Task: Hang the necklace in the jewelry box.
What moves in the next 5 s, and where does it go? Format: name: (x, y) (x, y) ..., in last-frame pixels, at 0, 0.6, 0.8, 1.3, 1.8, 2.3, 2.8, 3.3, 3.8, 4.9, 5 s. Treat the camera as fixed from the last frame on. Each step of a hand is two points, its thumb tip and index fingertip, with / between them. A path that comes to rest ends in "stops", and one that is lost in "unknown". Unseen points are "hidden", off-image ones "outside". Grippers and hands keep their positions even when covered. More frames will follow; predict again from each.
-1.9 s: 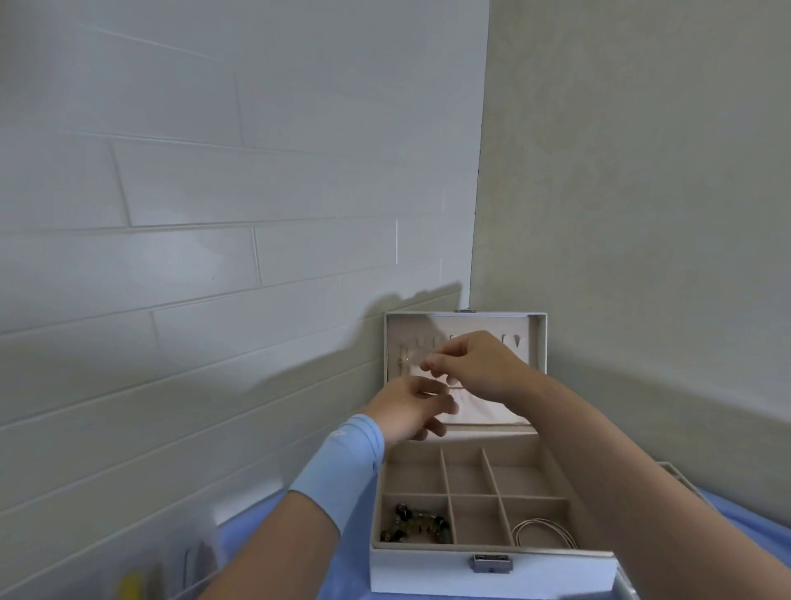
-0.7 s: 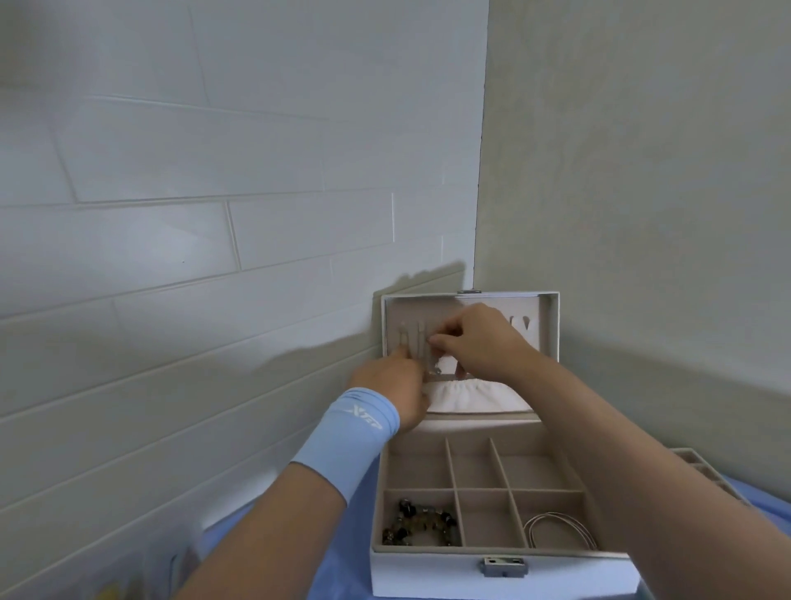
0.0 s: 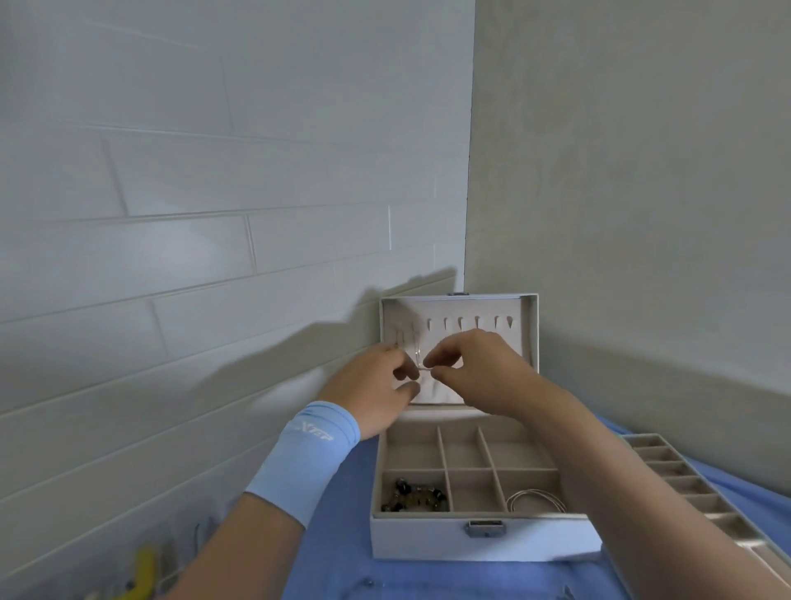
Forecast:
silver necklace with small charm: hidden hidden hidden (463, 568) (423, 454) (449, 363) (435, 342) (428, 339) (429, 363) (433, 380) (434, 380)
left hand: (418, 380)/(420, 376) (371, 580)/(378, 578) (367, 596)/(375, 582) (377, 500)/(380, 519) (391, 408)/(390, 423) (393, 321)/(395, 323) (420, 348)/(427, 363) (396, 327)/(388, 338) (415, 350)/(406, 367) (443, 369)/(450, 376) (442, 367)/(450, 376)
right hand: (437, 366)/(424, 363) (414, 576)/(404, 585) (408, 575)/(403, 577) (404, 509)/(425, 527) (440, 419)/(447, 451) (457, 323)/(463, 353) (463, 300)/(473, 321) (446, 312)/(442, 316) (438, 356)/(448, 372) (443, 398)/(434, 403) (429, 402)/(425, 406)

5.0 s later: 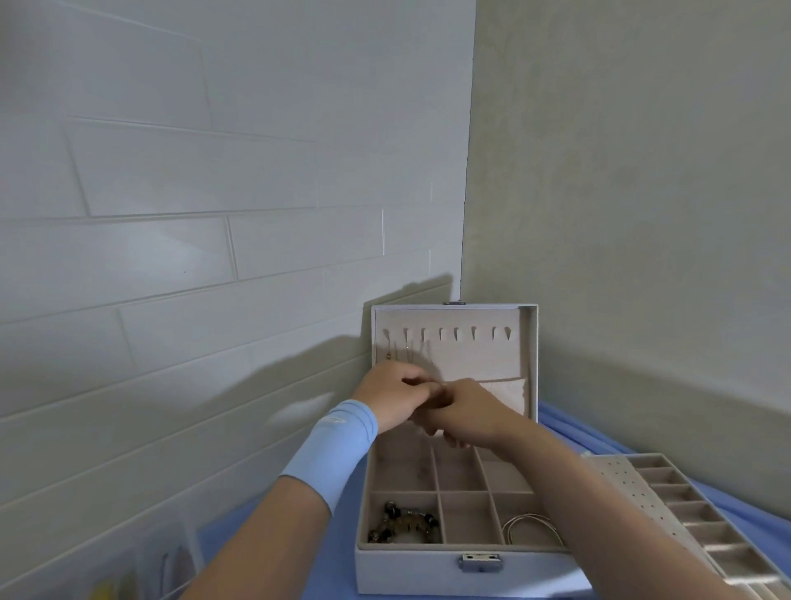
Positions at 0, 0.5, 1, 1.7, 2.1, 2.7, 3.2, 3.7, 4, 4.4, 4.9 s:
silver necklace with small charm: (428, 396) (433, 358) (425, 359) stops
fine necklace with white pendant: outside outside outside outside outside outside (433, 593) (426, 485) (428, 411) (460, 385) (447, 367)
left hand: (436, 382)/(444, 391) (407, 388)/(422, 374) (416, 385)/(422, 377) (381, 484)/(379, 488) outside (347, 597)/outside (355, 540)/(361, 563) (388, 435)/(400, 451) (415, 348)/(423, 361) (434, 333)/(430, 347) (424, 331)/(406, 347)
right hand: (422, 419)/(418, 422) (438, 338)/(438, 353) (434, 381)/(428, 385) (402, 527)/(385, 532) outside outside (402, 516)/(409, 544) (453, 420)/(453, 444) (446, 353)/(443, 372) (451, 345)/(450, 359) (458, 323)/(453, 327)

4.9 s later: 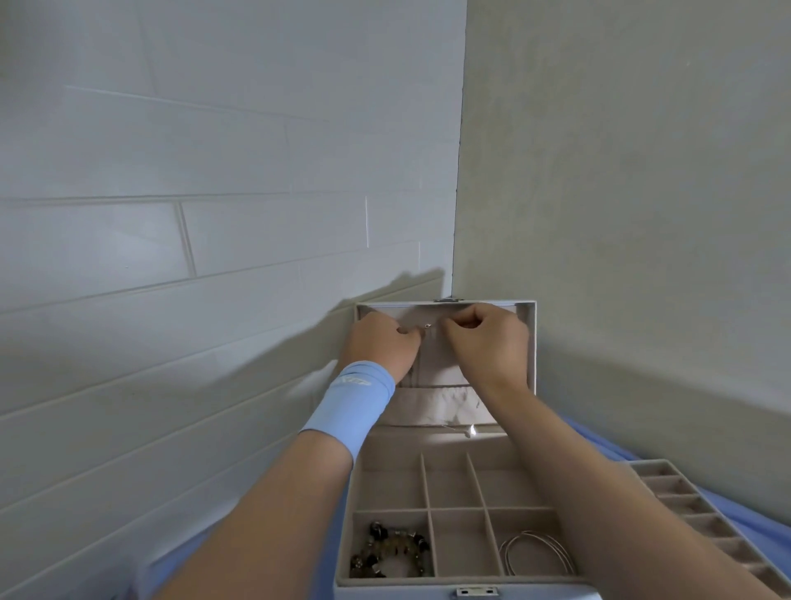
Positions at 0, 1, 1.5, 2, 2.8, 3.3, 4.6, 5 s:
fine necklace with white pendant: (439, 371) (438, 388) (433, 392) (437, 358) (432, 363) (430, 348) stops
left hand: (413, 331)/(393, 350) (450, 392)/(457, 390) (439, 383)/(446, 395) (415, 391)/(419, 379) (421, 398)/(421, 383) (374, 495)/(372, 499) (337, 581)/(340, 592) (313, 533)/(316, 562)
right hand: (450, 322)/(445, 326) (441, 368)/(439, 384) (439, 420)/(425, 425) (438, 352)/(446, 375) (446, 389)/(429, 380) (392, 558)/(379, 565) outside (436, 501)/(409, 546)

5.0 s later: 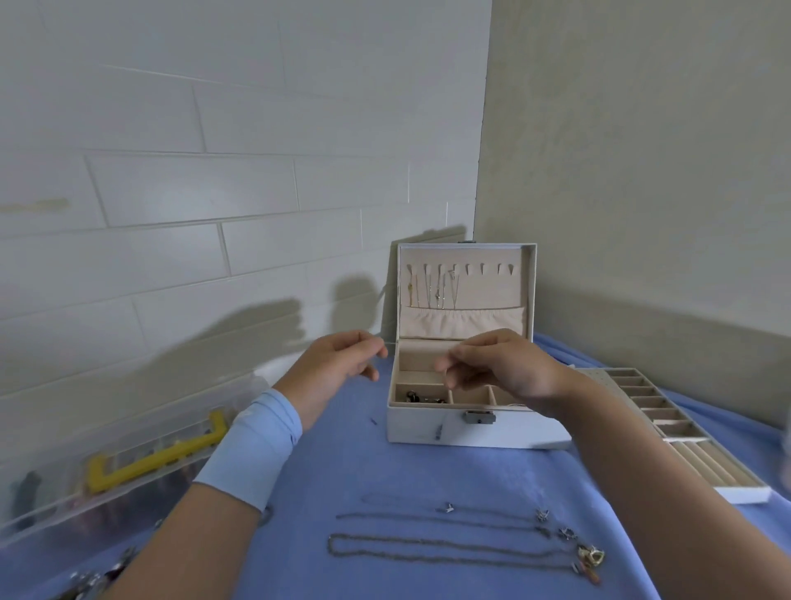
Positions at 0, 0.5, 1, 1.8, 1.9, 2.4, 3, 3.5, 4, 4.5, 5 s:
thin necklace with bead and silver pendant: (414, 390) (431, 340) (471, 289) (469, 299) (469, 300) (473, 302) (472, 315) (473, 289) stops
left hand: (383, 342)/(384, 361) (441, 271)/(445, 283) (453, 252)/(455, 264) (453, 284)/(448, 294) (459, 286)/(459, 302) (468, 307)/(472, 308) (473, 297)/(482, 303) (454, 300)/(460, 298) (459, 311)/(462, 316) (455, 311)/(457, 305) (410, 436)/(406, 439)
right hand: (454, 349)/(437, 371) (457, 294)/(442, 309) (489, 237)/(480, 252) (482, 287)/(490, 298) (478, 293)/(482, 311) (474, 289)/(469, 302) (477, 329)/(462, 330) (474, 289)/(475, 305) (472, 292)/(477, 304) (468, 314)/(460, 312) (424, 462)/(414, 464)

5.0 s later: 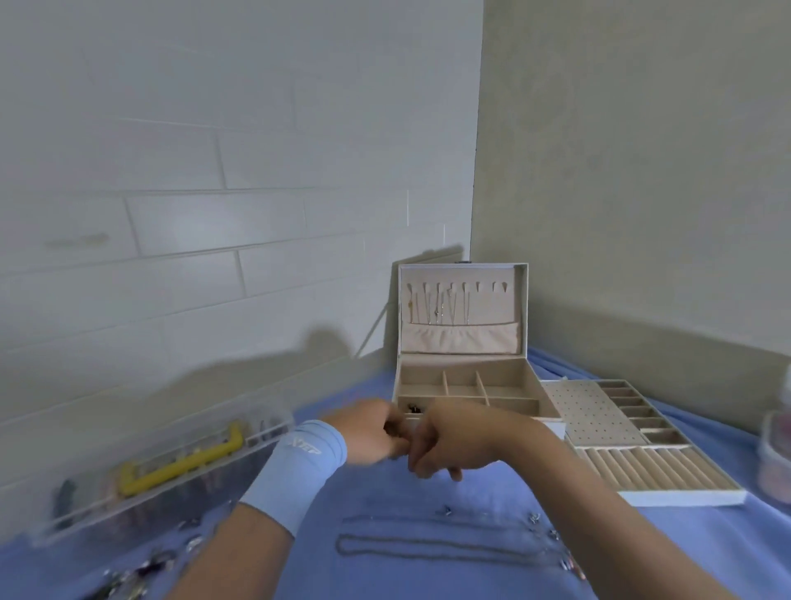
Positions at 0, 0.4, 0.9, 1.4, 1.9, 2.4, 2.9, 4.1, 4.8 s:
thin necklace with star-like charms: (449, 511) (449, 511) (445, 505) (421, 443) (404, 409) (442, 334) (475, 310) (477, 318) (478, 318)
left hand: (409, 446)/(406, 449) (397, 496)/(398, 493) (394, 454)/(393, 464) (383, 398)/(381, 412) (388, 363)/(391, 375) (452, 293)/(453, 302) (466, 279)/(461, 290) (471, 318)/(477, 321) (479, 308)/(486, 313)
right hand: (423, 470)/(413, 472) (417, 503)/(417, 503) (417, 467)/(419, 478) (419, 412)/(422, 426) (445, 363)/(424, 376) (466, 299)/(459, 314) (489, 271)/(490, 279) (481, 306)/(474, 320) (469, 327)/(473, 339)

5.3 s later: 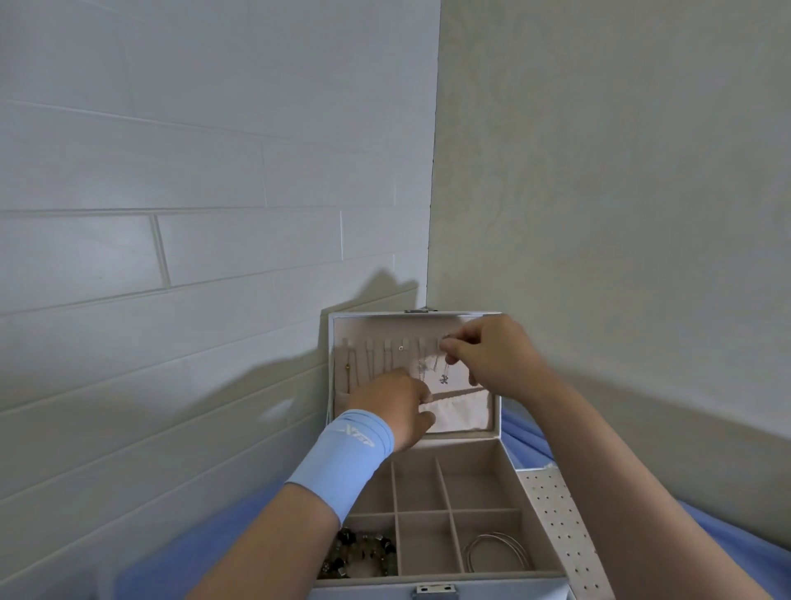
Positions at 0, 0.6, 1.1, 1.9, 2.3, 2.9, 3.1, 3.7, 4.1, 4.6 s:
dark chain necklace with round pendant: outside outside outside outside outside (386, 588) (416, 491) (461, 395) (456, 391) (451, 402)
left hand: (433, 407)/(430, 396) (430, 408)/(427, 390) (357, 560)/(342, 561) outside outside (390, 451)/(392, 481) (419, 382)/(422, 402) (442, 340)/(437, 359) (434, 340)/(413, 355) (443, 375)/(441, 395)
right hand: (448, 342)/(450, 362) (449, 393)/(437, 387) outside outside outside (411, 470)/(395, 501) (426, 400)/(424, 434) (488, 331)/(482, 349) (483, 337)/(478, 340) (465, 376)/(461, 397)

